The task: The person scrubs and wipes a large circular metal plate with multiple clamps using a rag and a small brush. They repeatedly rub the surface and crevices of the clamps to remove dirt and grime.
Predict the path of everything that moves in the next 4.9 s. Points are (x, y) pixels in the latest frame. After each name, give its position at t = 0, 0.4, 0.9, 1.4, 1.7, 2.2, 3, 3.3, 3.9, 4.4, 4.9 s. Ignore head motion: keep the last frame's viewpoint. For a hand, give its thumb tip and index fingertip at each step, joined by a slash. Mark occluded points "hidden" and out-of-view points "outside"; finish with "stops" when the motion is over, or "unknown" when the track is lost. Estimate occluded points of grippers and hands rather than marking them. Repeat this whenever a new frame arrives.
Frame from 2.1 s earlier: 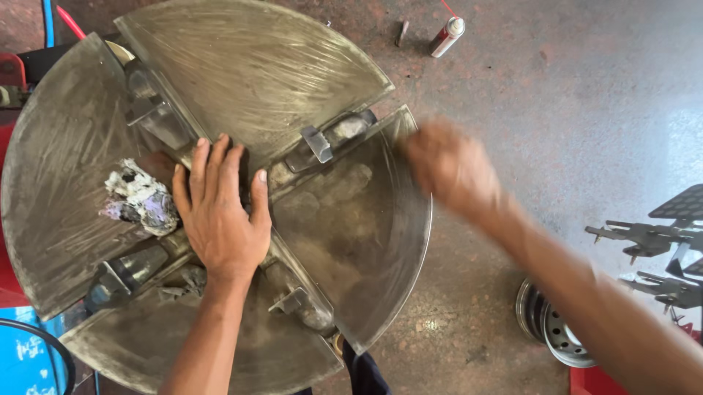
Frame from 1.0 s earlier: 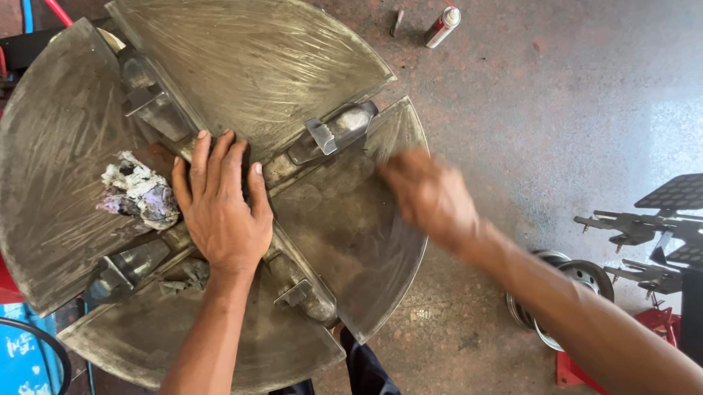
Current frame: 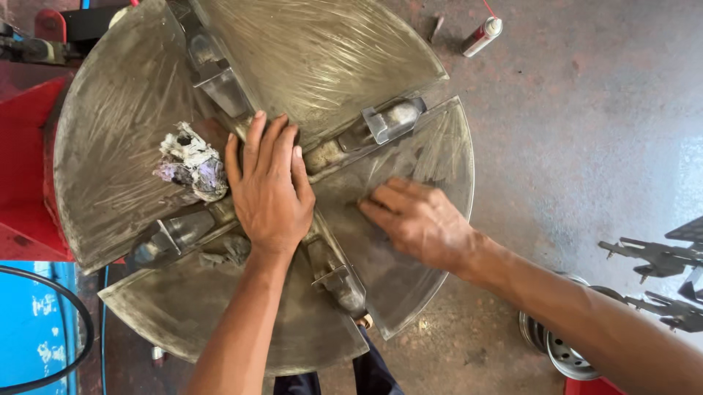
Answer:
left hand: (295, 145)/(291, 124) (295, 152)/(291, 131) (296, 145)/(290, 128) (300, 147)/(290, 128) (320, 179)/(305, 140) (320, 180)/(301, 137) (319, 188)/(304, 149) (321, 186)/(306, 147) (310, 186)/(296, 148) stops
right hand: (396, 202)/(369, 185) (431, 162)/(409, 156) (442, 209)/(428, 201) (445, 238)/(428, 231) (474, 190)/(463, 190) (468, 226)/(445, 216) (460, 172)/(459, 172) (456, 159)/(448, 156) (411, 186)/(399, 178) (424, 164)/(418, 155) (382, 179)/(372, 164)

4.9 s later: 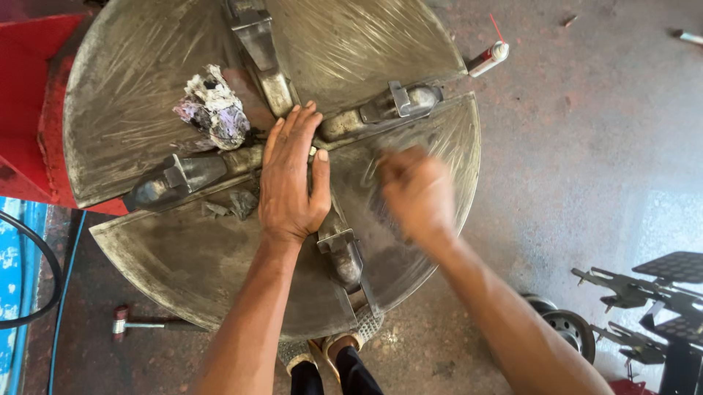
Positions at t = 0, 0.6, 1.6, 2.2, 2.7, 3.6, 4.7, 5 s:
left hand: (323, 147)/(316, 109) (321, 147)/(316, 110) (321, 149)/(317, 115) (322, 144)/(315, 109) (320, 137)/(315, 107) (329, 137)/(322, 106) (323, 132)/(317, 99) (322, 135)/(318, 101)
right hand: (390, 162)/(383, 147) (378, 179)/(353, 171) (365, 173)/(355, 163) (415, 268)/(401, 264) (422, 277)/(413, 290) (444, 266)/(426, 260) (411, 247)/(402, 249) (396, 243)/(397, 229)

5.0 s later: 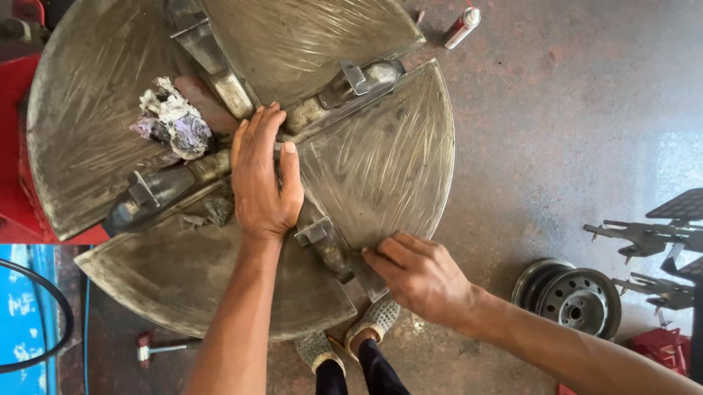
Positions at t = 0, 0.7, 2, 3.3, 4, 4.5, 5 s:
crumpled white and purple rag: (174, 120) (174, 120) (174, 120) (286, 192) (485, 169) (362, 222) (350, 132)
yellow-handled scraper knife: hidden hidden (439, 163) (254, 145) (215, 186) (265, 148) (269, 144)
left hand: (289, 136)/(280, 105) (295, 145)/(286, 117) (295, 147)/(282, 115) (247, 225)/(259, 211) (218, 239)/(225, 240) (247, 177)/(239, 165) (247, 175)/(241, 164)
right hand: (386, 230)/(384, 217) (407, 152)/(395, 136) (458, 132)/(446, 112) (265, 217)/(274, 173) (488, 171)/(497, 154) (367, 244)/(345, 231) (370, 130)/(356, 113)

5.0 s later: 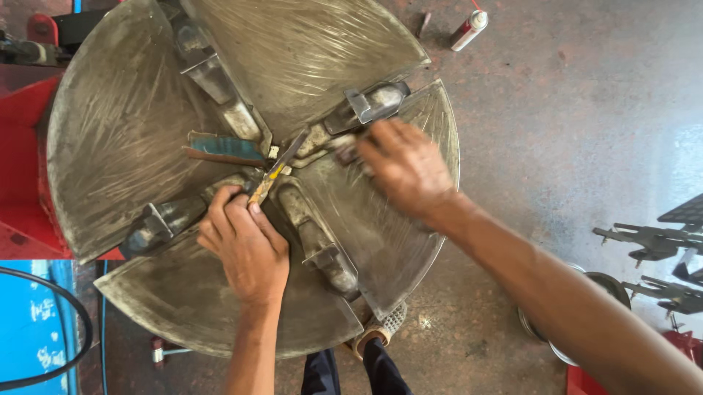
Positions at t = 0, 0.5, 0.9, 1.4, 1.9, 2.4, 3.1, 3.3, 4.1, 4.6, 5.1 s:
crumpled white and purple rag: (354, 151) (365, 157) (338, 155) (375, 163) (411, 130) (424, 146) (385, 157) (380, 146) (318, 187) (361, 216) (391, 265)
yellow-handled scraper knife: (274, 174) (273, 184) (275, 166) (268, 177) (274, 176) (270, 171) (272, 166) (276, 168) (278, 180) (269, 175) (260, 168)
right hand: (374, 151)/(359, 137) (367, 158)/(356, 146) (362, 180)/(347, 158) (386, 181)/(370, 154) (439, 141)/(420, 112) (446, 152)/(432, 143) (419, 154)/(398, 140) (399, 155)/(392, 139) (353, 210)/(321, 195) (387, 237)/(363, 224) (400, 282)/(392, 292)

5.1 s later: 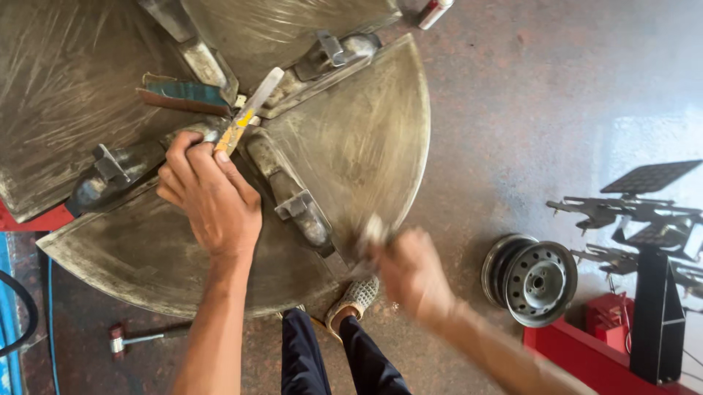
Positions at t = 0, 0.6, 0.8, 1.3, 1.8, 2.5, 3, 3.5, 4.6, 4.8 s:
crumpled white and purple rag: (370, 238) (252, 218) stops
yellow-handled scraper knife: (243, 120) (377, 227) (400, 223) (342, 137) (349, 141) (368, 165) (330, 132) (349, 171) (349, 200) (360, 206)
left hand: (224, 156)/(220, 155) (358, 271)/(365, 263) (389, 259)/(392, 253) (231, 181)/(206, 161) (229, 180)/(208, 164) (230, 176)/(210, 161) (229, 174)/(213, 159) (227, 176)/(212, 161) (253, 195)/(229, 162) (255, 190)/(232, 160)
right hand: (378, 255)/(370, 265) (392, 232)/(376, 218) (403, 194)/(381, 190) (340, 142)/(329, 127) (354, 139)/(326, 135) (366, 177)/(344, 167) (340, 131)/(318, 118) (374, 189)/(346, 174) (342, 208)/(352, 183) (353, 210)/(364, 188)

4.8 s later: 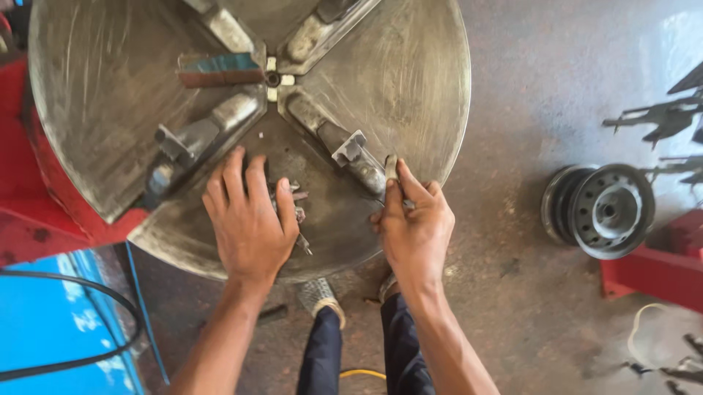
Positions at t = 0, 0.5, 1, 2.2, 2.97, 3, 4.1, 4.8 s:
yellow-handled scraper knife: (392, 178) (326, 222) (386, 158) (369, 189) (391, 183) (393, 184) (353, 186) (324, 197)
left hand: (286, 179)/(259, 152) (277, 182)/(254, 153) (277, 187)/(255, 158) (281, 186)/(259, 158) (275, 188)/(253, 163) stops
right hand: (386, 182)/(394, 159) (339, 186)/(353, 157) (376, 153)/(380, 142) (367, 176)/(371, 170) (375, 163)/(381, 161) (377, 164)/(383, 162) (349, 185)/(355, 181) (332, 191)/(337, 183)

